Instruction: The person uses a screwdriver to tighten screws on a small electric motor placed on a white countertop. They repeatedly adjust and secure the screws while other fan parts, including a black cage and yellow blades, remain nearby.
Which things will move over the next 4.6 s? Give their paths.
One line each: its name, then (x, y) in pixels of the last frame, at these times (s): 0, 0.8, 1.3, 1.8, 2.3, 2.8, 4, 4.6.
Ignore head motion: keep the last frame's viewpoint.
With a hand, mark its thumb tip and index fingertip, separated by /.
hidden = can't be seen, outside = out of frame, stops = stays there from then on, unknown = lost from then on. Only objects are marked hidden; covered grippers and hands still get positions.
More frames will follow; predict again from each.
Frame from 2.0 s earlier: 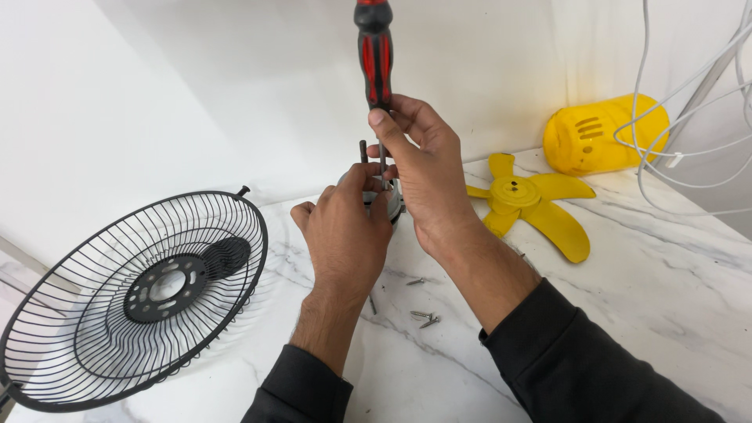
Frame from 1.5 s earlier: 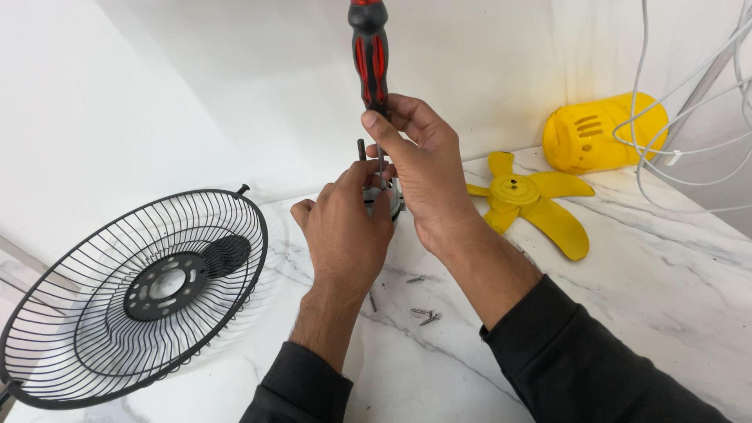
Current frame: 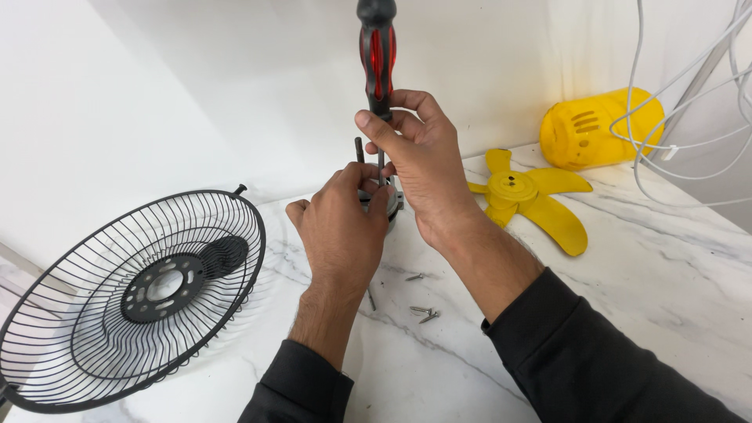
red and black screwdriver: (378, 82) (388, 73) (412, 65) (410, 70) (413, 72) (407, 68) (404, 78) (402, 80)
small grey electric motor: (378, 200) (376, 196) (370, 197) (365, 194) (365, 196) (363, 195) (364, 196) (356, 192)
left hand: (383, 192)/(380, 188) (378, 201)/(375, 167) (370, 200)/(366, 164) (349, 191)/(346, 168) (343, 190)/(335, 170) (339, 193)/(341, 172) (376, 207)/(350, 186) (381, 209)/(340, 182)
right hand: (358, 118)/(376, 104) (370, 109)/(389, 92) (399, 86)/(405, 66) (397, 94)/(405, 75) (399, 93)/(408, 72) (394, 87)/(407, 61) (391, 97)/(405, 74) (388, 98)/(404, 71)

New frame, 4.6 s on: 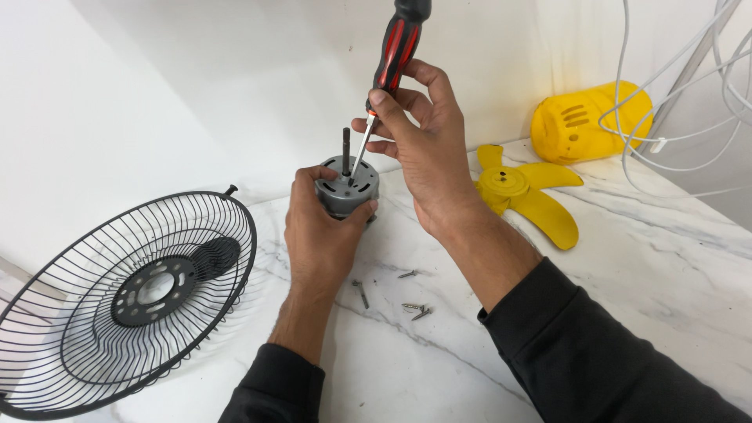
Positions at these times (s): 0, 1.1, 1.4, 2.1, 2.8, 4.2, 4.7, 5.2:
red and black screwdriver: (389, 75) (398, 82) (393, 89) (385, 85) (382, 83) (393, 168) (379, 197) (389, 208)
small grey electric motor: (348, 190) (325, 189) (327, 189) (327, 190) (326, 191) (317, 199) (323, 198) (327, 198)
left hand: (374, 206)/(332, 180) (358, 215)/(339, 188) (359, 215)/(340, 188) (349, 203)/(338, 189) (343, 198)/(334, 186) (315, 194)/(314, 190) (329, 195)/(323, 194) (327, 202)/(329, 191)
right hand: (375, 94)/(391, 67) (383, 100)/(398, 80) (377, 105)/(393, 86) (371, 106)/(392, 83) (366, 108)/(377, 86) (386, 157)/(384, 165) (365, 200)/(379, 189) (376, 210)/(396, 193)

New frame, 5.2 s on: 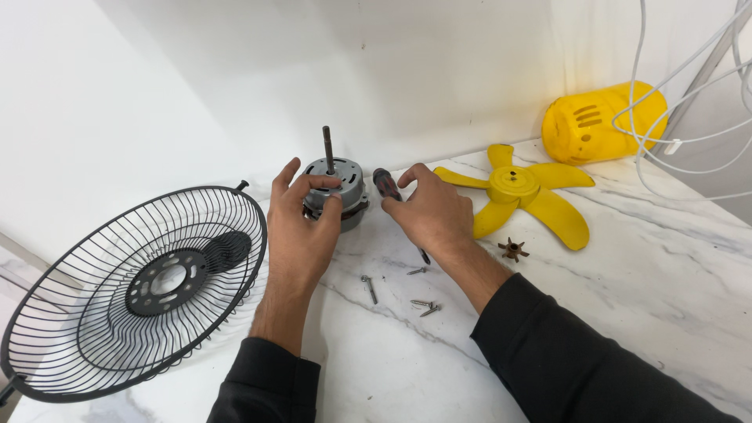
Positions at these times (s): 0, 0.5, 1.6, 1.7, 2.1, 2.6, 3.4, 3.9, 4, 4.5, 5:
left hand: (335, 197)/(336, 186) (337, 194)/(335, 187) (336, 192)/(334, 189) (333, 192)/(331, 189) (329, 192)/(334, 183) (334, 190)/(330, 186) (335, 192)/(331, 188) (331, 194)/(331, 187) (331, 195)/(331, 189) (338, 196)/(332, 184) (343, 201)/(327, 198)
right hand: (383, 206)/(403, 189) (374, 213)/(395, 193) (354, 206)/(348, 189) (349, 204)/(349, 189) (350, 206)/(346, 189) stops

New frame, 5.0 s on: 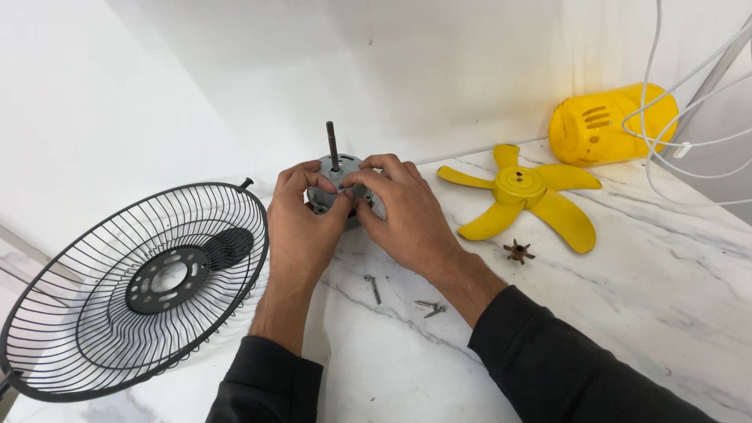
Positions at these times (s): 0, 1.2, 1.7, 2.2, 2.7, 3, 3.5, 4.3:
red and black screwdriver: hidden hidden hidden hidden hidden (422, 268) (422, 268) (405, 194)
left hand: (348, 198)/(331, 195) (351, 195)/(336, 179) (351, 195)/(332, 200) (352, 197)/(330, 199) (360, 212)/(308, 157) (367, 215)/(316, 162) (363, 216)/(331, 175) (337, 200)/(342, 192)
right hand: (358, 208)/(347, 184) (360, 210)/(343, 181) (360, 213)/(344, 181) (359, 214)/(345, 182) (344, 203)/(353, 189) (347, 190)/(358, 189) (379, 177)/(371, 153) (393, 188)/(403, 204)

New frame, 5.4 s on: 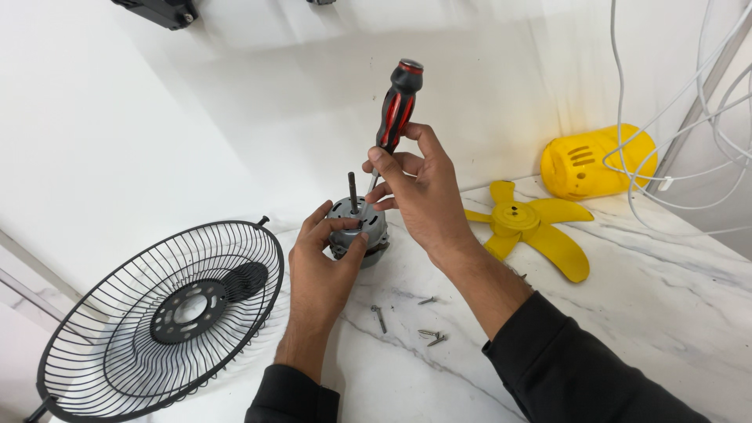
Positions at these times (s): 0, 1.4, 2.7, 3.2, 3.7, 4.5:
red and black screwdriver: (390, 132) (369, 134) (380, 139) (387, 139) (387, 138) (378, 137)
right hand: (374, 152)/(384, 137) (357, 166)/(366, 143) (363, 161)/(371, 158) (364, 157)/(378, 158) (366, 152)/(386, 152) (362, 156)/(369, 153)

